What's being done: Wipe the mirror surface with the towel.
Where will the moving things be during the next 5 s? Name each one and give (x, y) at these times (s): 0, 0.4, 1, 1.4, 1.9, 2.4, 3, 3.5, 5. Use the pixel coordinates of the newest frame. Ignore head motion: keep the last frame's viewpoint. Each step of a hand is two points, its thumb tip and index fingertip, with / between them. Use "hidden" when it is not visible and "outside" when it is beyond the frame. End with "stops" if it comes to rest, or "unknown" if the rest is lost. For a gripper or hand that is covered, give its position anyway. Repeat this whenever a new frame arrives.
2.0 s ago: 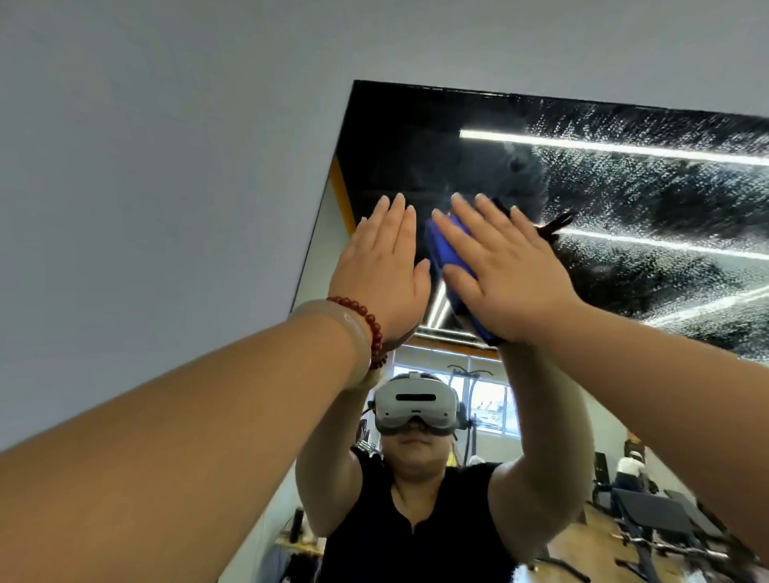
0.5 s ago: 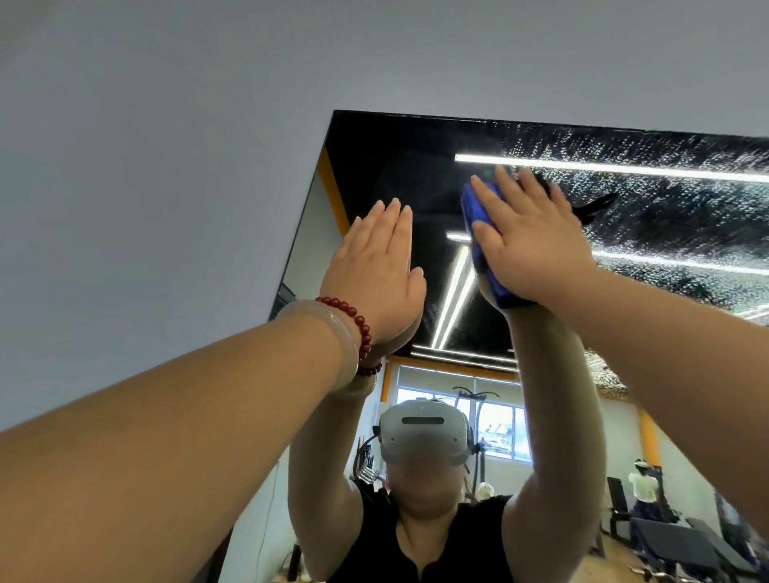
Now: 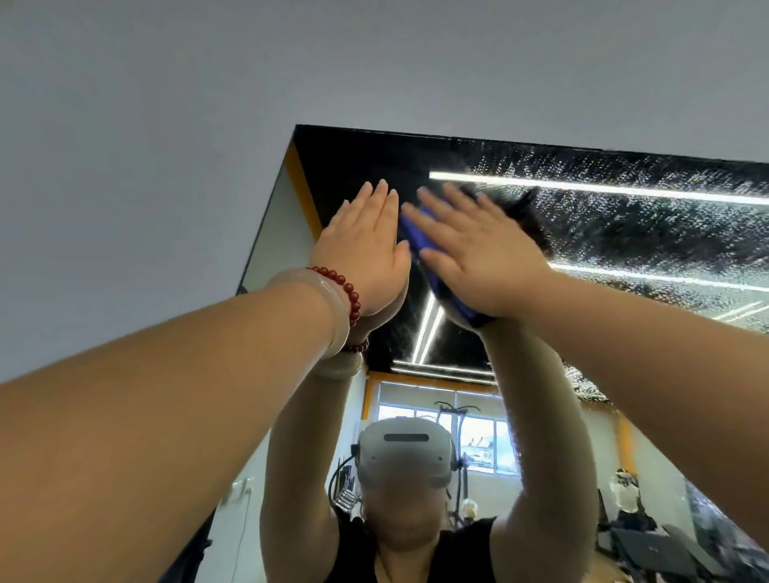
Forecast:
blue towel with black trim: (442, 258) (435, 257) (443, 231) (434, 254) (479, 229) (477, 221) (487, 195) (452, 192) (425, 239)
left hand: (400, 232)/(392, 182) (400, 237)/(390, 187) (395, 235)/(386, 185) (398, 236)/(388, 186) (395, 234)/(386, 187) (424, 217)/(410, 169) (426, 222)/(411, 175) (427, 224)/(411, 176) (338, 235)/(344, 195)
right hand: (422, 244)/(407, 196) (409, 243)/(396, 197) (423, 208)/(420, 165) (421, 234)/(398, 191) (480, 206)/(452, 176) (473, 195)/(456, 163) (490, 186)/(473, 161) (452, 177)/(438, 140) (421, 215)/(390, 193)

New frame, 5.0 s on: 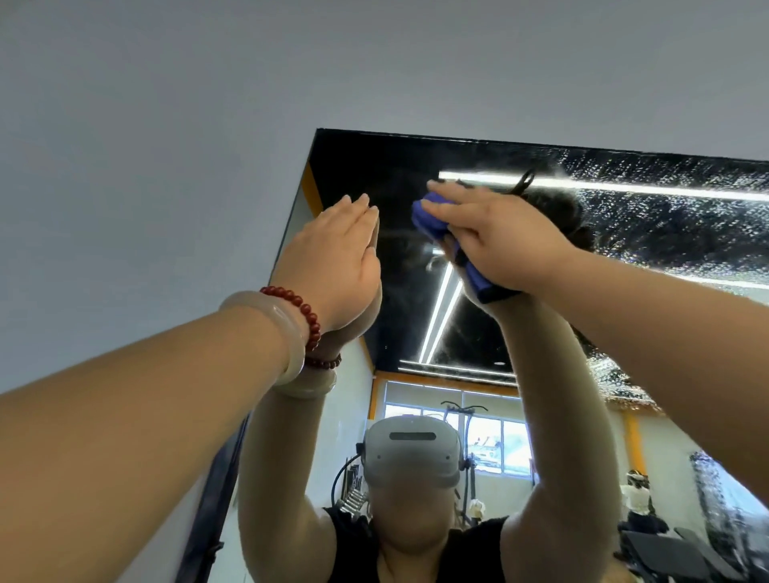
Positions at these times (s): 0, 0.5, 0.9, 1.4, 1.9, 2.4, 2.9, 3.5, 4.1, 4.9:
blue towel with black trim: (459, 243) (410, 273) (407, 317) (452, 298) (425, 359) (476, 325) (440, 409) (464, 410) (529, 317) (508, 286)
left hand: (369, 239)/(373, 197) (357, 257)/(359, 208) (352, 288)/(353, 232) (360, 309)/(349, 247) (365, 344)/(358, 275) (380, 369)/(369, 292) (384, 390)/(376, 312) (397, 403)/(388, 319) (444, 392)/(425, 308) (481, 366)/(455, 286)
right hand: (456, 218)/(423, 195) (397, 249)/(370, 223) (405, 314)/(368, 288) (441, 277)/(412, 231) (423, 357)/(381, 324) (470, 313)/(445, 266) (443, 418)/(398, 382) (474, 409)/(433, 375) (522, 296)/(491, 261) (504, 264)/(470, 233)

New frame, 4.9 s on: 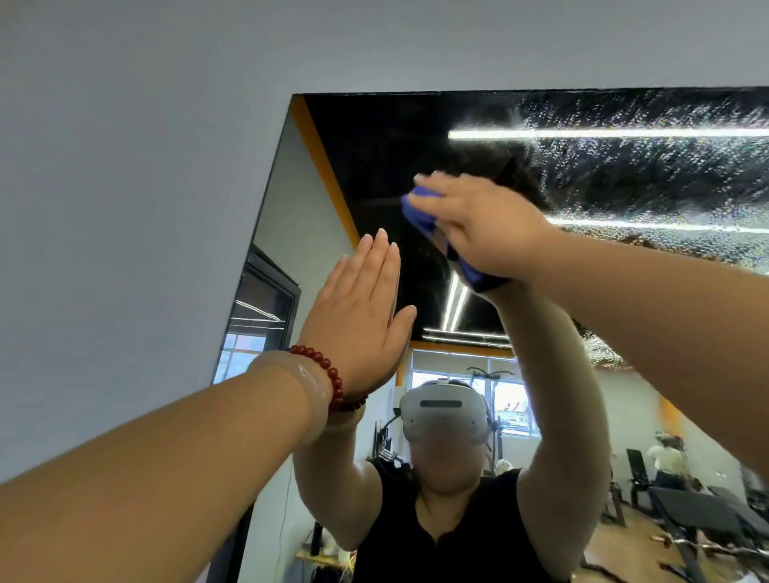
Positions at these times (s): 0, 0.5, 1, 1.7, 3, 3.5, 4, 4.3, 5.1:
blue towel with black trim: (449, 233) (469, 205) (401, 296) (344, 351) (291, 293) (325, 333) (316, 370) (342, 365) (309, 455)
left hand: (410, 298)/(393, 234) (407, 296)/(390, 234) (344, 333)/(340, 268) (300, 395)/(290, 322) (282, 403)/(276, 329) (269, 425)/(259, 346) (260, 452)/(252, 367) (262, 458)/(251, 373) (265, 473)/(251, 389)
right hand: (442, 214)/(414, 188) (450, 189)/(454, 148) (401, 299)/(371, 261) (352, 366)/(308, 318) (280, 287)/(258, 240) (319, 336)/(307, 295) (303, 381)/(298, 331) (326, 366)/(329, 311) (298, 486)/(290, 420)

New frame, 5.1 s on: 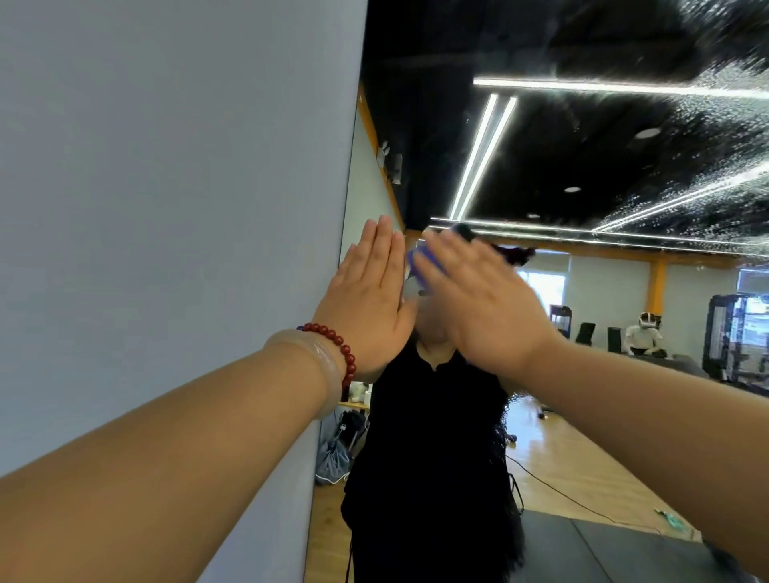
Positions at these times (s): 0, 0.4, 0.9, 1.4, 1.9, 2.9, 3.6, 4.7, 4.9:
blue towel with black trim: (447, 274) (454, 298) (506, 287) (498, 314) (460, 363) (478, 401) (512, 411) (463, 450) (407, 498)
left hand: (415, 286)/(394, 221) (420, 304)/(398, 238) (424, 321)/(403, 256) (423, 323)/(403, 260) (409, 357)/(395, 291) (426, 408)/(399, 340) (439, 446)/(418, 381) (377, 516)/(374, 445) (364, 508)/(359, 441)
right hand: (442, 296)/(425, 248) (454, 329)/(429, 283) (485, 294)/(483, 243) (471, 331)/(477, 275) (458, 387)/(433, 342) (458, 429)/(445, 373) (481, 434)/(483, 379) (436, 467)/(437, 419) (399, 529)/(375, 485)

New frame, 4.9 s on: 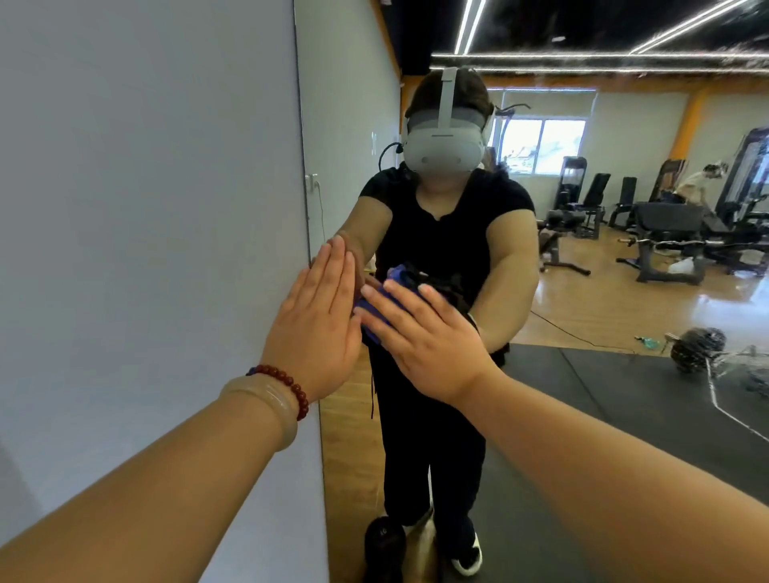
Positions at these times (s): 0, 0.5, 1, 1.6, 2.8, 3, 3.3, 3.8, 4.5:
blue towel with black trim: (399, 304) (383, 270) (355, 256) (409, 320) (538, 362) (595, 320) (532, 375) (622, 344) (652, 320)
left hand: (355, 310)/(344, 252) (319, 306)/(318, 252) (297, 294)/(299, 243) (359, 331)/(354, 271) (482, 339)/(462, 280) (497, 346)/(472, 286) (485, 346)/(471, 289) (512, 357)/(495, 301) (558, 332)/(541, 273)
right hand: (393, 331)/(366, 293) (368, 294)/(351, 250) (337, 285)/(320, 240) (382, 349)/(373, 307) (490, 374)/(508, 332) (559, 309)/(600, 279) (494, 400)/(498, 355) (588, 334)/(622, 303) (606, 323)/(639, 282)

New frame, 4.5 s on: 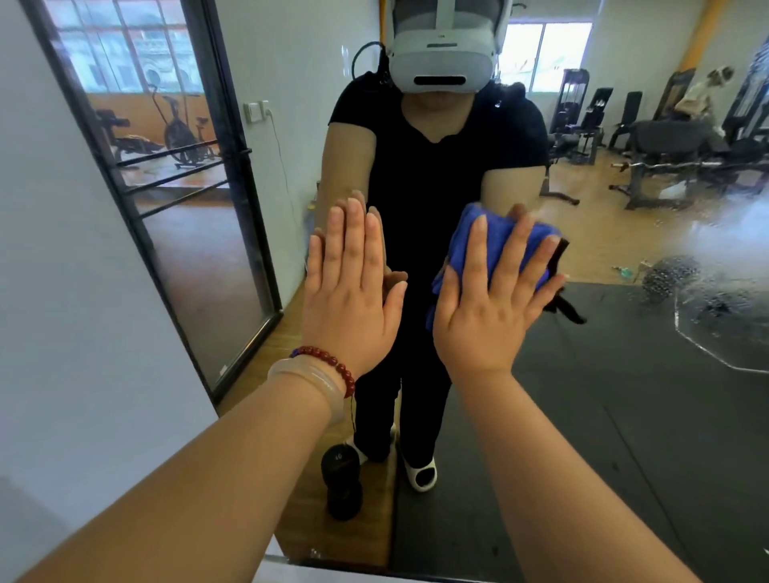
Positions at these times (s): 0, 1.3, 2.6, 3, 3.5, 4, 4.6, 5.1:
blue towel with black trim: (497, 258) (544, 278) (358, 318) (339, 360) (330, 375) (336, 397) (345, 437) (290, 397)
left hand: (399, 276)/(365, 209) (400, 267)/(362, 206) (294, 358)/(282, 306) (282, 386)/(276, 335) (280, 408)/(276, 359) (278, 422)/(275, 375) (260, 426)/(256, 378) (231, 431)/(234, 379)
right hand: (454, 264)/(485, 216) (503, 272)/(548, 231) (331, 344)/(328, 299) (328, 389)/(305, 352) (321, 403)/(297, 366) (342, 421)/(304, 397) (348, 462)/(321, 447) (291, 419)/(252, 398)

